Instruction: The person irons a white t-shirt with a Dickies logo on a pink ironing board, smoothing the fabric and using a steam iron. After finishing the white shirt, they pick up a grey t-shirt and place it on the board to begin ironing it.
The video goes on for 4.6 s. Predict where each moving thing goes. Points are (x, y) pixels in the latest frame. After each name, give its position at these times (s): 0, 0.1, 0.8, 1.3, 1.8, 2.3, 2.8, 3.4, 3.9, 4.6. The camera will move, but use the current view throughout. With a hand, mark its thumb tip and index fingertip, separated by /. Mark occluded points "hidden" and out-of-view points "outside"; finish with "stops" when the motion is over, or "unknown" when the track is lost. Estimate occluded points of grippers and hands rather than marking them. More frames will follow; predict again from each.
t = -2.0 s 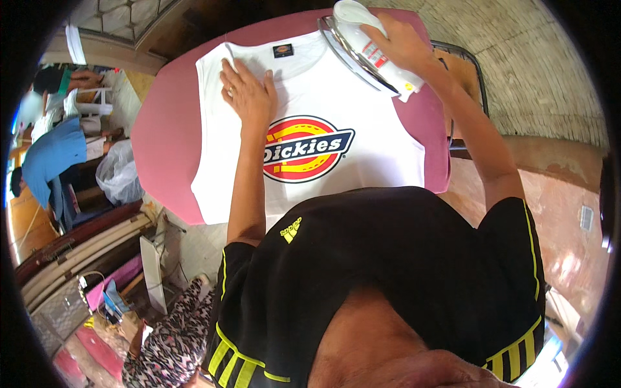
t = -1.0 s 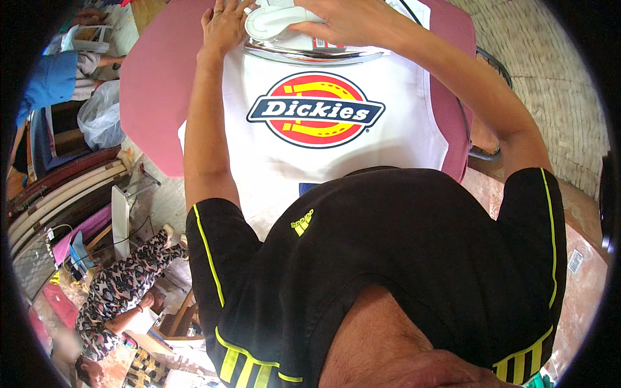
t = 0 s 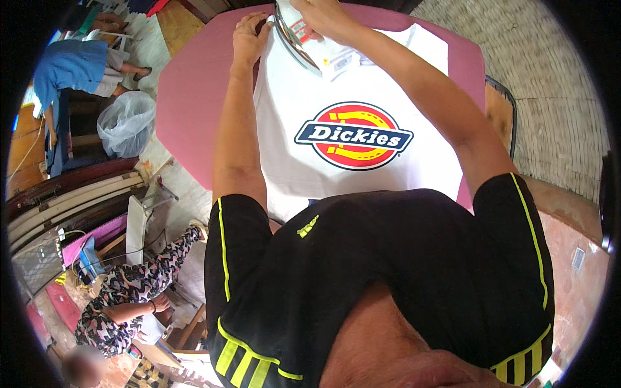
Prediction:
white steam iron: (310, 41) (306, 34) (314, 27) (316, 24) (323, 23) (333, 43) (310, 38) (267, 100) (238, 144) (231, 125)
white sleeveless Dickies shirt: (354, 121) (354, 121) (354, 121) (354, 105) (363, 98) (352, 119) stops
left hand: (270, 24)/(267, 15) (267, 24)/(265, 17) (271, 20)/(270, 13) (276, 17)/(274, 13) (285, 11)/(285, 1) (268, 16)/(264, 14) (231, 107)/(220, 115) (229, 149)/(221, 145) (220, 191)/(206, 190) (341, 145)/(341, 127)
right hand: (294, 0)/(308, 8) outside/(301, 2) (310, 10)/(309, 3) outside/(318, 3) outside/(319, 3) (325, 20)/(331, 27) (296, 14)/(302, 13) (265, 89)/(261, 80) (232, 138)/(230, 122) (209, 124)/(215, 105)

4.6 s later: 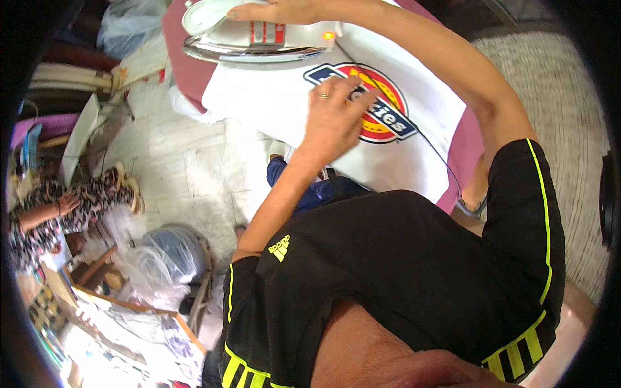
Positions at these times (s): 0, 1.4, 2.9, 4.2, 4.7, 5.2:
white steam iron: (254, 33) (418, 56) (450, 61) (486, 183) stops
left hand: (357, 114)/(369, 95) outside outside (441, 7)/(446, 1) (460, 53)/(469, 50) (469, 217)/(484, 215)
right hand: (234, 16)/(247, 5) (438, 47)/(439, 36) (467, 39)/(465, 39) (501, 174)/(513, 182) (273, 256)/(277, 258) (256, 284)/(255, 282)

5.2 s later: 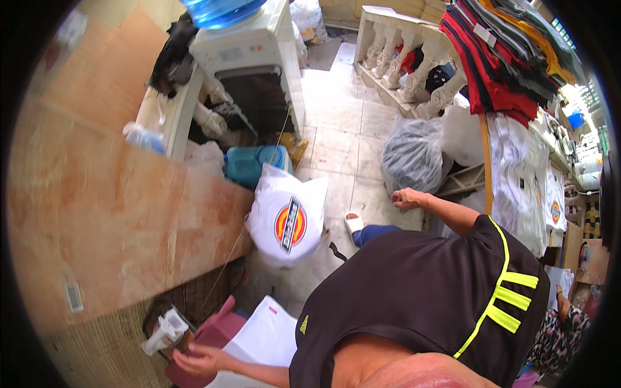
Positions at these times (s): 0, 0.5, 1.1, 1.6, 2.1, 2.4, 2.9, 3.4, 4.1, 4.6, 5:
left hand: (187, 346)/(174, 350) (285, 137)/(280, 124) (358, 60)/(359, 56) (352, 85)/(350, 87) (335, 84)/(332, 88) (328, 79)/(325, 84) (320, 82)/(316, 86) (405, 0)/outside (441, 18)/(445, 23) (438, 14)/(443, 20) (438, 13)/(443, 18)
right hand: (394, 206)/(393, 202) (423, 159)/(423, 158) (431, 113)/(430, 115) (414, 34)/(414, 28) (419, 36)/(427, 33) (418, 34)/(426, 34) (420, 32)/(428, 30) (380, 11)/(367, 14) (376, 0)/(375, 6) outside/(375, 5) outside/(377, 0)

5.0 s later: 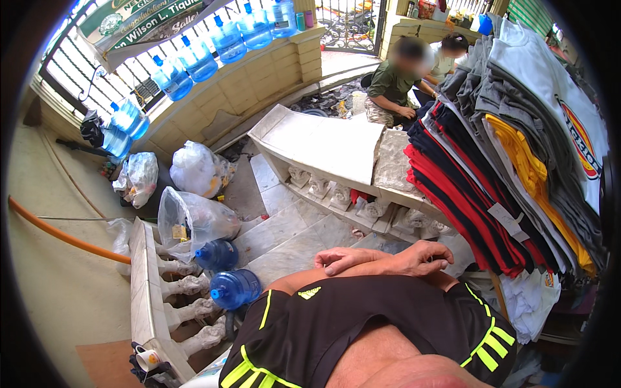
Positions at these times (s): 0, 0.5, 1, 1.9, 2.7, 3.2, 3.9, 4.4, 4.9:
left hand: (444, 265)/(450, 261) (450, 264)/(457, 261) (447, 262)/(453, 260) (446, 259)/(453, 256) (498, 340)/(499, 339) (487, 321)/(486, 320) (468, 322)/(472, 323) (466, 324)/(470, 325) (448, 247)/(453, 248)
right hand: (322, 274)/(327, 274) (326, 258)/(323, 262) (358, 253)/(347, 261) (338, 255)/(319, 265) (385, 290)/(368, 295) (389, 293)/(372, 297) (347, 279)/(340, 283) (363, 268)/(353, 275) (401, 269)/(389, 278)

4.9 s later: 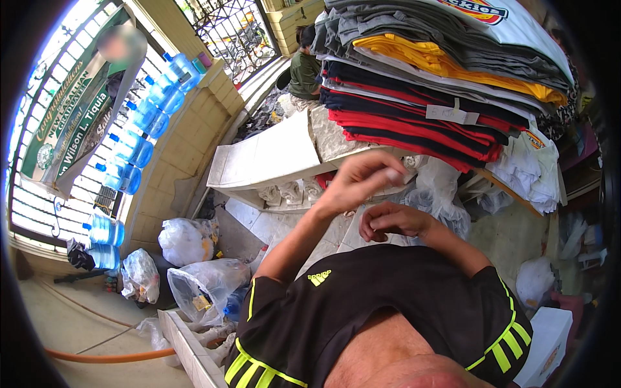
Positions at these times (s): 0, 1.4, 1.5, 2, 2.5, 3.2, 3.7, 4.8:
left hand: (398, 177)/(406, 176) (477, 228)/(493, 255) (490, 232)/(504, 261) (531, 292)/(528, 298) (545, 286)/(537, 294) (537, 354)/(528, 371) (527, 372)/(519, 383) (545, 368)/(545, 373)
right hand: (373, 221)/(371, 235) (515, 201)/(505, 184) (527, 217)/(521, 197) (556, 263)/(552, 253) (543, 274)/(546, 272) unknown

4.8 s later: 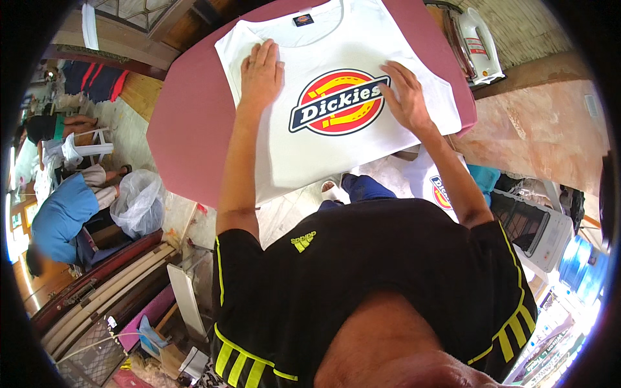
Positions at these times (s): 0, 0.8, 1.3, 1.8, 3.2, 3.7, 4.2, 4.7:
left hand: (280, 64)/(276, 47) (247, 39)/(233, 39) (241, 39)/(235, 39) (247, 36)/(239, 37) (281, 147)/(246, 135) (390, 190)/(396, 164) (313, 218)/(314, 213) (326, 203)/(324, 199)
right hand: (382, 86)/(384, 67) (345, 38)/(345, 33) (373, 3)/outside (364, 16)/(365, 6) (332, 152)/(316, 121) (422, 108)/(428, 80) unknown

